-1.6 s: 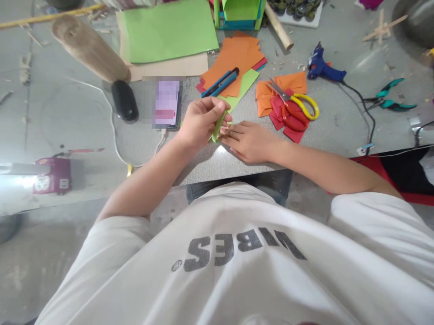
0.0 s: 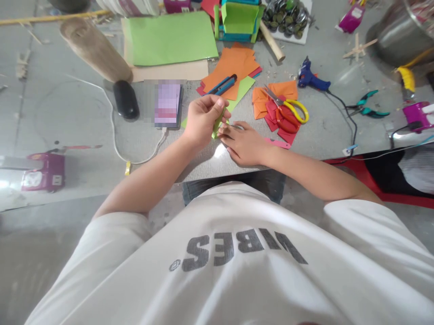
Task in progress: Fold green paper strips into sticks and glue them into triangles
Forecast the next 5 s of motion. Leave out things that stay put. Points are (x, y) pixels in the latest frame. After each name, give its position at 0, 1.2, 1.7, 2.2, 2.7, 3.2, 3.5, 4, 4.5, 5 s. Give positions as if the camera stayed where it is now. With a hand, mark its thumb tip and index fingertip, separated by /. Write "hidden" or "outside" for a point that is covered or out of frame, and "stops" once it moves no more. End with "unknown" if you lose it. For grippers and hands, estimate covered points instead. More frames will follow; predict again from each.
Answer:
folded green paper strip: (218, 128) (221, 134) (225, 140) (223, 135) (215, 126) (215, 122) (216, 121) (217, 122) (221, 131) (233, 137)
left hand: (231, 95)/(223, 107) (237, 105)/(227, 117) (240, 113)/(231, 123) (222, 90)/(215, 109) (214, 82)/(211, 104) (201, 82)/(206, 100) (196, 79)/(204, 97) (205, 80)/(210, 101) (226, 93)/(218, 110) (226, 112)/(219, 111)
right hand: (226, 148)/(214, 138) (229, 153)/(219, 144) (232, 135)/(237, 132) (228, 127)/(235, 127) (215, 117)/(228, 120) (204, 117)/(221, 126) (200, 127)/(213, 129) (196, 129)/(215, 135) (219, 117)/(224, 115) (225, 91)/(236, 101)

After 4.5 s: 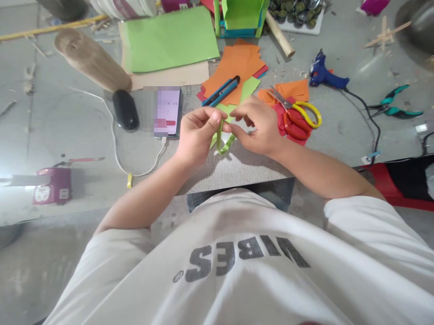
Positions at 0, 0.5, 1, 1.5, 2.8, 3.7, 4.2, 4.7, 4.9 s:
folded green paper strip: (223, 143) (236, 146) (243, 152) (231, 132) (228, 150) (237, 147) (239, 145) stops
blue hot glue gun: (324, 73) (324, 73) (324, 73) (324, 73) (322, 76) (282, 140) (256, 155) stops
left hand: (227, 103)/(218, 120) (228, 120)/(221, 119) (239, 141)/(229, 118) (220, 125)/(221, 124) (210, 162)/(220, 162) (225, 164)/(228, 161) (226, 167)/(231, 146) stops
right hand: (220, 129)/(226, 124) (226, 98)/(239, 107) (220, 102)/(236, 111) (236, 143)/(233, 131) (319, 89)/(323, 66) (280, 149)/(275, 156) (251, 160)/(264, 168) (252, 160)/(267, 165) (254, 157)/(270, 164)

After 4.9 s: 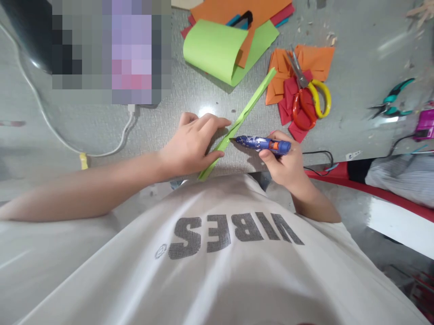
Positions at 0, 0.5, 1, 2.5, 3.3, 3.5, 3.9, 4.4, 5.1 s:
folded green paper strip: (237, 125) (236, 127) (235, 128) (234, 129) (231, 130) (231, 129) (232, 129) (229, 119) (234, 118)
blue hot glue gun: (262, 144) (268, 137) (271, 135) (303, 104) (317, 90) (313, 90) (311, 84) (303, 149) (257, 158)
left hand: (217, 151)/(227, 126) (218, 149)/(227, 124) (217, 150)/(226, 124) (217, 149)/(222, 125) (212, 148)/(220, 123) (211, 148)/(220, 124) (211, 148)/(220, 124) (214, 143)/(219, 122) (208, 147)/(221, 133)
right hand: (258, 150)/(267, 155) (260, 146)/(264, 149) (264, 142)/(273, 150) (282, 110)/(286, 124) (296, 95)/(285, 116) (291, 91)/(284, 110) (288, 85)/(287, 97) (283, 156)/(280, 157) (246, 158)/(256, 160)

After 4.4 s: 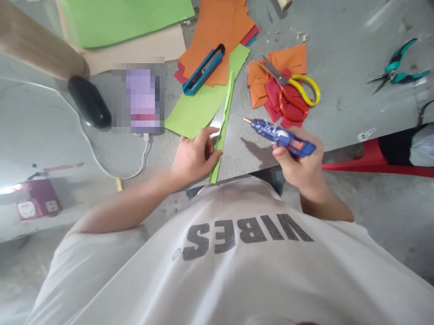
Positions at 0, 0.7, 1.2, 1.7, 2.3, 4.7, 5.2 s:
folded green paper strip: (224, 128) (226, 125) (228, 125) (232, 126) (232, 128) (237, 128) (234, 132)
blue hot glue gun: (281, 137) (245, 151) (246, 158) (244, 170) (238, 187) (360, 57) (346, 76)
left hand: (215, 151)/(216, 133) (210, 156)/(218, 141) (214, 153)/(216, 141) (213, 153)/(214, 142) (211, 153)/(213, 141) (211, 148)/(214, 144) (214, 159)/(221, 149)
right hand: (270, 148)/(275, 151) (238, 157)/(254, 158) (238, 164)/(256, 166) (234, 177)/(257, 181) (227, 203)/(243, 191) (336, 71)/(343, 72) (243, 141)/(235, 127)

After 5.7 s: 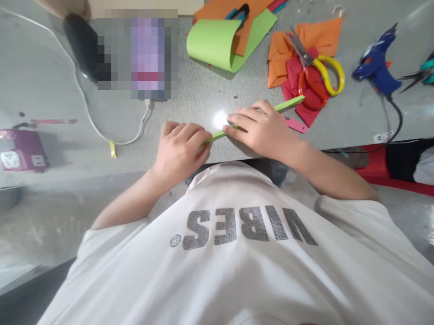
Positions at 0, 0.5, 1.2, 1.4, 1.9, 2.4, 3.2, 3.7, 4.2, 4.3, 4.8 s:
folded green paper strip: (234, 129) (235, 126) (235, 125) (237, 125) (240, 129) (246, 127) (230, 131) (229, 135) (211, 133) stops
left hand: (205, 139)/(210, 142) (190, 149)/(198, 148) (193, 144)/(201, 139) (194, 144)/(203, 140) (206, 146)/(208, 135) (248, 161)/(237, 127) (251, 162)/(240, 126) (257, 168)/(250, 134) (255, 167)/(253, 133) (256, 168)/(255, 133) (258, 166)/(268, 135)
right hand: (229, 129)/(222, 133) (223, 134)/(219, 134) (224, 133)/(218, 131) (221, 137)/(213, 136) (237, 135)/(224, 131) (248, 144)/(241, 118) (251, 145)/(243, 129) (257, 139)/(245, 139) (264, 138)/(253, 142) (264, 139)/(255, 143) (269, 141)/(259, 143)

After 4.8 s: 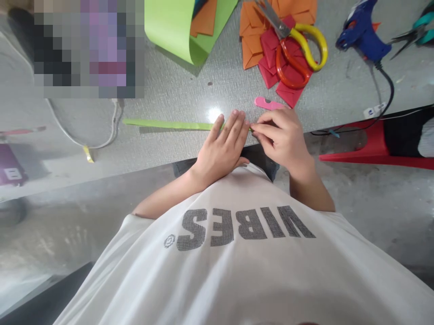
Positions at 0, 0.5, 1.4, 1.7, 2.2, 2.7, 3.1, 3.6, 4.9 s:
folded green paper strip: (190, 125) (193, 126) (190, 125) (195, 126) (198, 127) (196, 125) (196, 126) (198, 127) (202, 141)
left hand: (247, 157)/(253, 123) (244, 155)/(252, 125) (239, 153)/(237, 119) (224, 152)/(213, 117) (196, 159)/(170, 115) (173, 151)/(132, 117) (209, 160)/(191, 120) (205, 153)/(189, 116) (173, 161)/(171, 155)
right hand: (253, 130)/(244, 133) (258, 137)/(249, 134) (245, 138)/(245, 130) (248, 133)/(247, 132) (253, 130)/(251, 132) (251, 131)/(251, 134) (250, 131)/(252, 135) (192, 165)/(189, 126) (238, 147)/(244, 134)

